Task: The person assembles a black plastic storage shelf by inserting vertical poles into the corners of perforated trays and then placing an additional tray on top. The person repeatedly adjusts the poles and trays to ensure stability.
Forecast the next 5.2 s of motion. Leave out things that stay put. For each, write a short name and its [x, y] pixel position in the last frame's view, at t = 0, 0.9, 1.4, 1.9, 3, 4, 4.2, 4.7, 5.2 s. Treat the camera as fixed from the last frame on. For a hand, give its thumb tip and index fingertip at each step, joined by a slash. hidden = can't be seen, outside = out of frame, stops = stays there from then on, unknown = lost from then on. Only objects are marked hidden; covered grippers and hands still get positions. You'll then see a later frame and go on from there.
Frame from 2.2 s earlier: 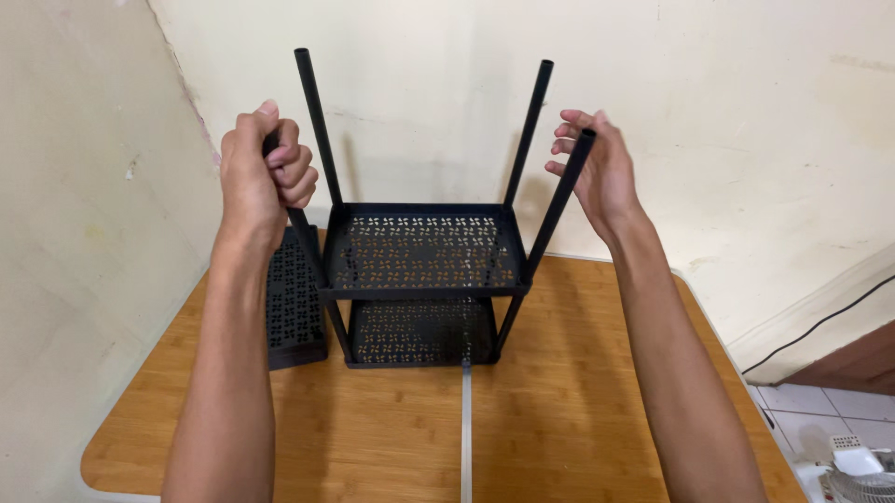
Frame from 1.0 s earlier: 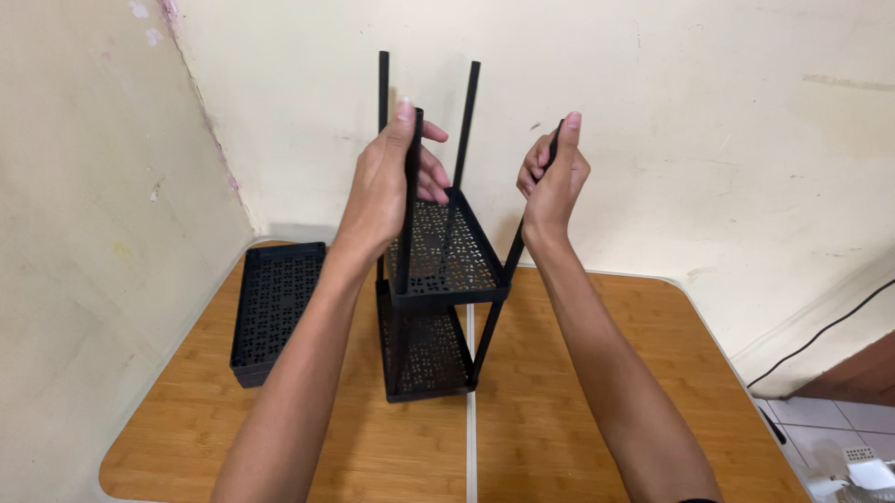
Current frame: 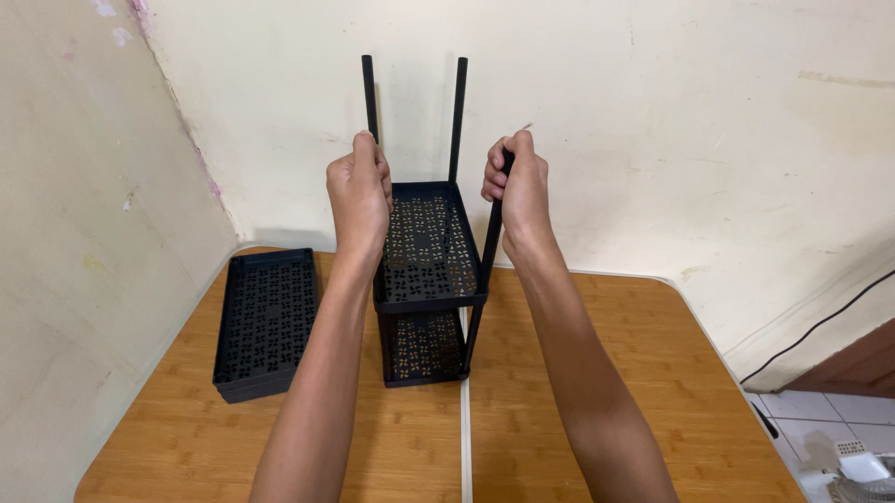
black plastic shelf with poles: [424, 249] [428, 241] [425, 247] [419, 257] [380, 261] [367, 254] [374, 254] stops
left hand: [367, 133]/[381, 178] [358, 130]/[354, 180] [356, 132]/[350, 182] [360, 183]/[320, 177] [305, 239]/[316, 281] [340, 90]/[303, 139] [351, 95]/[307, 117] [344, 103]/[307, 129] [296, 55]/[282, 80]
right hand: [519, 132]/[500, 167] [520, 135]/[523, 176] [518, 137]/[523, 178] [482, 144]/[471, 186] [440, 249]/[442, 256] [383, 263]/[380, 232] [385, 250]/[385, 230] [475, 33]/[477, 58] [454, 75]/[459, 103]

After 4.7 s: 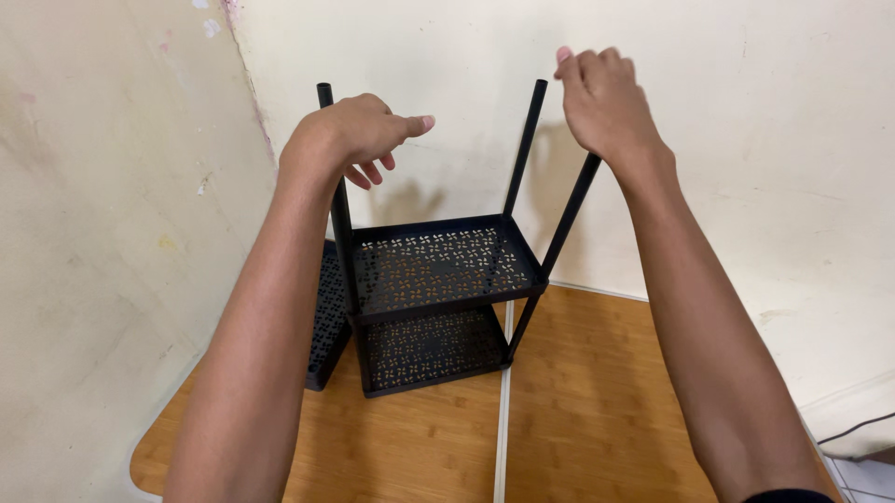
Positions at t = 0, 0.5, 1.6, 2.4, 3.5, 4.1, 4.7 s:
black plastic shelf with poles: [439, 271] [440, 276] [442, 291] [425, 295] stops
left hand: [429, 122]/[387, 144] [391, 76]/[373, 98] [305, 126]/[325, 191] [279, 147]/[324, 187] [306, 215]/[328, 259] [293, 140]/[318, 214] [297, 192]/[326, 217]
right hand: [568, 57]/[563, 81] [539, 98]/[539, 125] [602, 133]/[581, 176] [624, 137]/[592, 178] [598, 201]/[568, 244] [610, 136]/[588, 196] [624, 151]/[588, 190]

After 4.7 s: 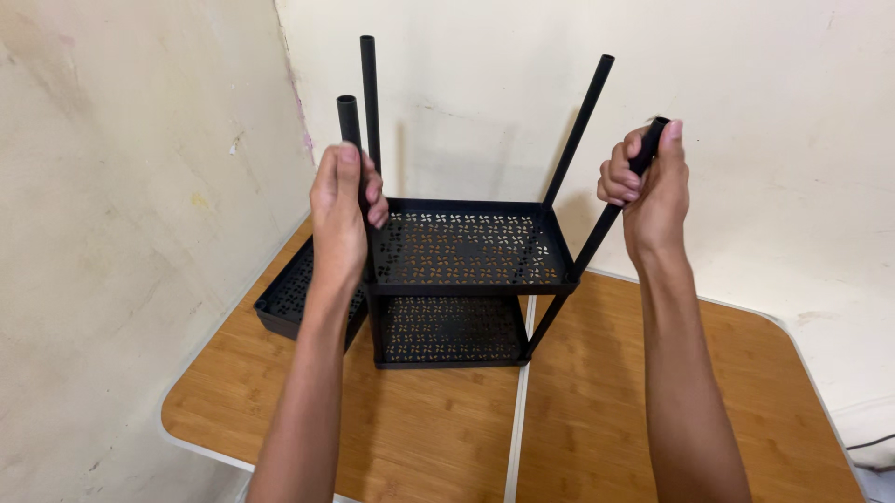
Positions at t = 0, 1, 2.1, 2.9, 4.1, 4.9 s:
black plastic shelf with poles: [467, 250] [444, 253] [416, 253] [477, 277] stops
black perforated plastic tray: [299, 282] [310, 277] [239, 213] [501, 69] [526, 38] [540, 31]
left hand: [343, 146]/[369, 174] [299, 283]/[293, 261] [174, 246]/[176, 240] [352, 20]/[349, 4] outside outside
right hand: [685, 119]/[639, 161] [384, 250]/[390, 245] [368, 222]/[378, 208] outside outside/[648, 47] outside/[666, 43]

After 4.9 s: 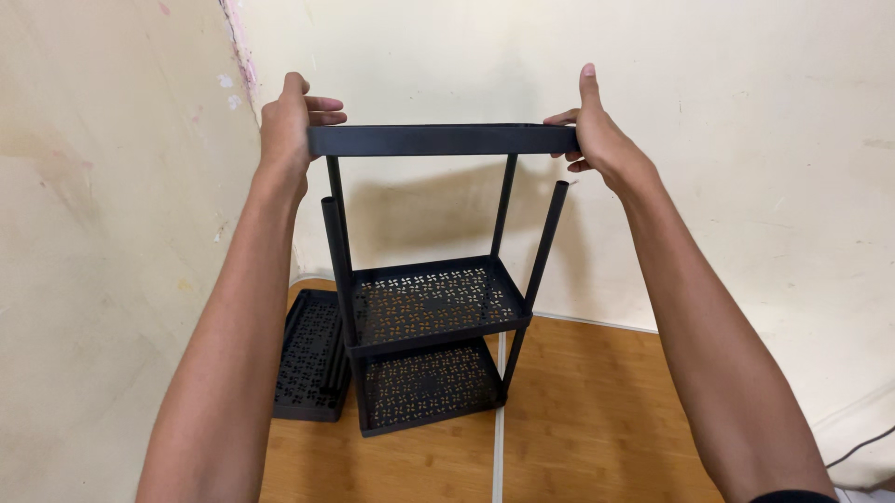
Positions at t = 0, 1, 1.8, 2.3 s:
black plastic shelf with poles: [435, 305] [435, 305] [428, 327] [427, 326]
black perforated plastic tray: [442, 138] [451, 167] [431, 182] [427, 184]
left hand: [301, 84]/[338, 110] [307, 113]/[339, 129] [330, 245]/[317, 182] [330, 243]/[320, 189]
right hand: [591, 70]/[547, 134] [599, 122]/[558, 143] [572, 172]/[549, 171] [571, 177]/[552, 187]

